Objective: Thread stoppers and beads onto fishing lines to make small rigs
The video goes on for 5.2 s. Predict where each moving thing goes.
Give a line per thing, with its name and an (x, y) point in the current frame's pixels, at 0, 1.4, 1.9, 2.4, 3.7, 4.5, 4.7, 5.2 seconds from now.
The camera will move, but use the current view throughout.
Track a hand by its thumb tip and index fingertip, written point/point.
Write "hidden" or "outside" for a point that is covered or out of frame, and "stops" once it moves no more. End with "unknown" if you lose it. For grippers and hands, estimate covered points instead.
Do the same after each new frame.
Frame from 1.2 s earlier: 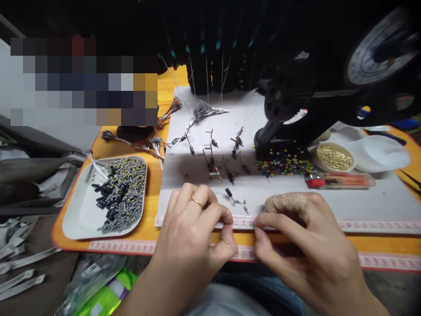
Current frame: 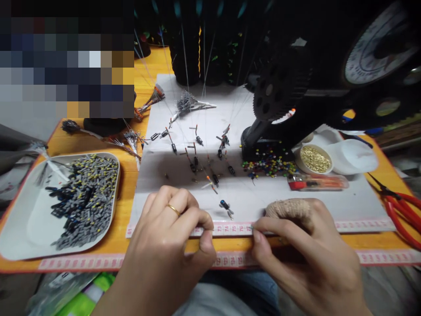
red-handled scissors: (401, 209) (401, 209) (401, 209) (401, 209) (401, 209) (406, 206) outside outside
fishing line rig with black sleeve: (224, 205) (226, 282) (204, 253) (200, 258) hidden hidden hidden (196, 265)
left hand: (198, 225)/(206, 234) outside (216, 313)/outside outside unknown
right hand: (262, 230)/(258, 230) outside outside outside outside outside/(415, 195) outside outside

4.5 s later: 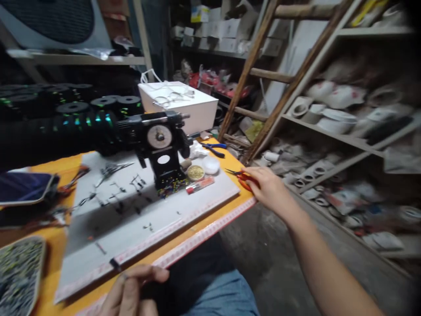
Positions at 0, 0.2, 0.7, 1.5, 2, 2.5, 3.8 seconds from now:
red-handled scissors: (245, 179) (248, 180) (199, 310) (194, 314) (208, 251) (220, 199) (220, 199)
fishing line rig with black sleeve: hidden hidden (112, 269) (115, 267) (109, 269) (118, 267) (106, 241)
right hand: (244, 178)/(239, 173) (245, 181)/(244, 169) outside/(164, 311) outside unknown

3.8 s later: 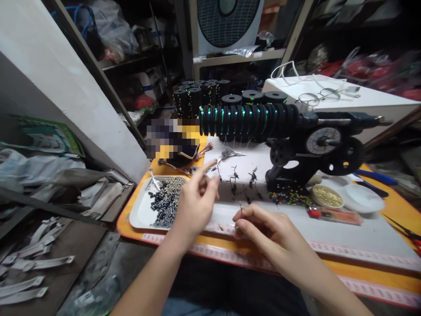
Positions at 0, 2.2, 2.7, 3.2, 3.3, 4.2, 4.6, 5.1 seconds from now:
fishing line rig with black sleeve: (241, 211) hidden hidden (227, 219) (220, 216) (224, 222) (228, 226) (231, 221)
small gray stopper: hidden hidden hidden (178, 246) (203, 259) (226, 281) hidden hidden
left hand: (219, 180)/(220, 167) (146, 214)/(152, 216) (150, 210)/(150, 214) (174, 244)/(169, 247) (199, 263)/(195, 264) (226, 276)/(220, 266) (224, 293)/(232, 296) unknown

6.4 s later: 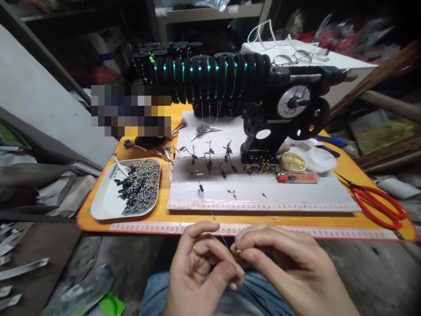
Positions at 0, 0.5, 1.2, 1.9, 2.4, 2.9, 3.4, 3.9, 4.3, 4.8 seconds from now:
fishing line rig with black sleeve: (201, 189) (204, 186) (200, 203) (202, 207) (212, 205) (209, 193) (210, 206) (226, 198) (208, 196) (208, 199)
small gold bead: (238, 251) (229, 265) (226, 257) (223, 251) hidden hidden hidden hidden hidden (233, 220)
left hand: (233, 263)/(216, 228) (228, 265)/(210, 231) (224, 255)/(231, 255) (223, 258)/(220, 245) (225, 260)/(228, 243) (223, 240)/(240, 241) (214, 241)/(229, 239) (236, 232)/(247, 203) (225, 229)/(243, 229) (222, 226)/(230, 229)
right hand: (244, 250)/(242, 258) (248, 272)/(230, 271) (268, 299)/outside (233, 247)/(242, 247) (230, 244)/(243, 247) (236, 227)/(232, 223) (243, 239)/(243, 245) (256, 232)/(270, 236) (248, 225)/(257, 224) (256, 231)/(249, 224)

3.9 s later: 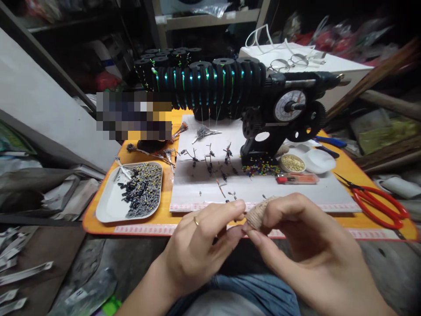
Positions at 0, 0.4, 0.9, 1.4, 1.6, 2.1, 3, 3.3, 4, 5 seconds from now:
fishing line rig with black sleeve: (226, 200) (209, 199) (208, 202) (201, 194) (196, 192) (207, 196) (206, 195) (205, 199) (211, 198) (204, 203)
small gold bead: hidden hidden (233, 221) hidden hidden hidden hidden hidden hidden (219, 220)
left hand: (236, 233)/(245, 205) (225, 230)/(242, 230) (222, 228)/(230, 230) (218, 222)/(225, 224) (214, 217)/(224, 216) (223, 220)/(233, 220) (220, 217)/(223, 219) (220, 225)/(228, 223) (219, 220)/(215, 221) (211, 225)/(218, 224)
right hand: (255, 233)/(268, 236) (247, 226)/(256, 225) (255, 232)/(247, 225) (261, 230)/(260, 233) (263, 228)/(266, 230) (247, 231)/(243, 236) (231, 220)/(228, 226) (233, 224)/(229, 230) (230, 221)/(220, 215) (230, 225)/(225, 231)

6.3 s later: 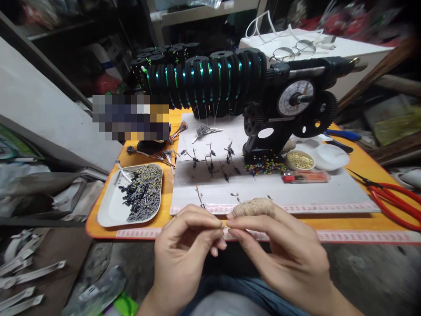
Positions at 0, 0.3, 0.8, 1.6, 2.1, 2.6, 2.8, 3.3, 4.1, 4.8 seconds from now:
fishing line rig with black sleeve: (203, 205) (209, 192) (223, 187) (231, 193) (234, 193) (240, 193) (243, 192) (242, 191) (244, 191) (231, 204)
left hand: (219, 229)/(223, 229) (204, 229)/(222, 219) (216, 207)/(220, 211) (224, 204)/(225, 208) (222, 204)/(227, 208) (221, 207)/(227, 210) (221, 206)/(227, 210) (220, 205)/(226, 208) (221, 205)/(227, 208) (230, 247)/(240, 242)
right hand: (239, 232)/(230, 228) (234, 222)/(229, 222) (242, 207)/(237, 209) (249, 207)/(245, 208) (256, 210)/(251, 209) (263, 212)/(257, 208) (262, 211)/(259, 209) (261, 210)/(258, 207) (260, 211)/(257, 209) (266, 238)/(268, 243)

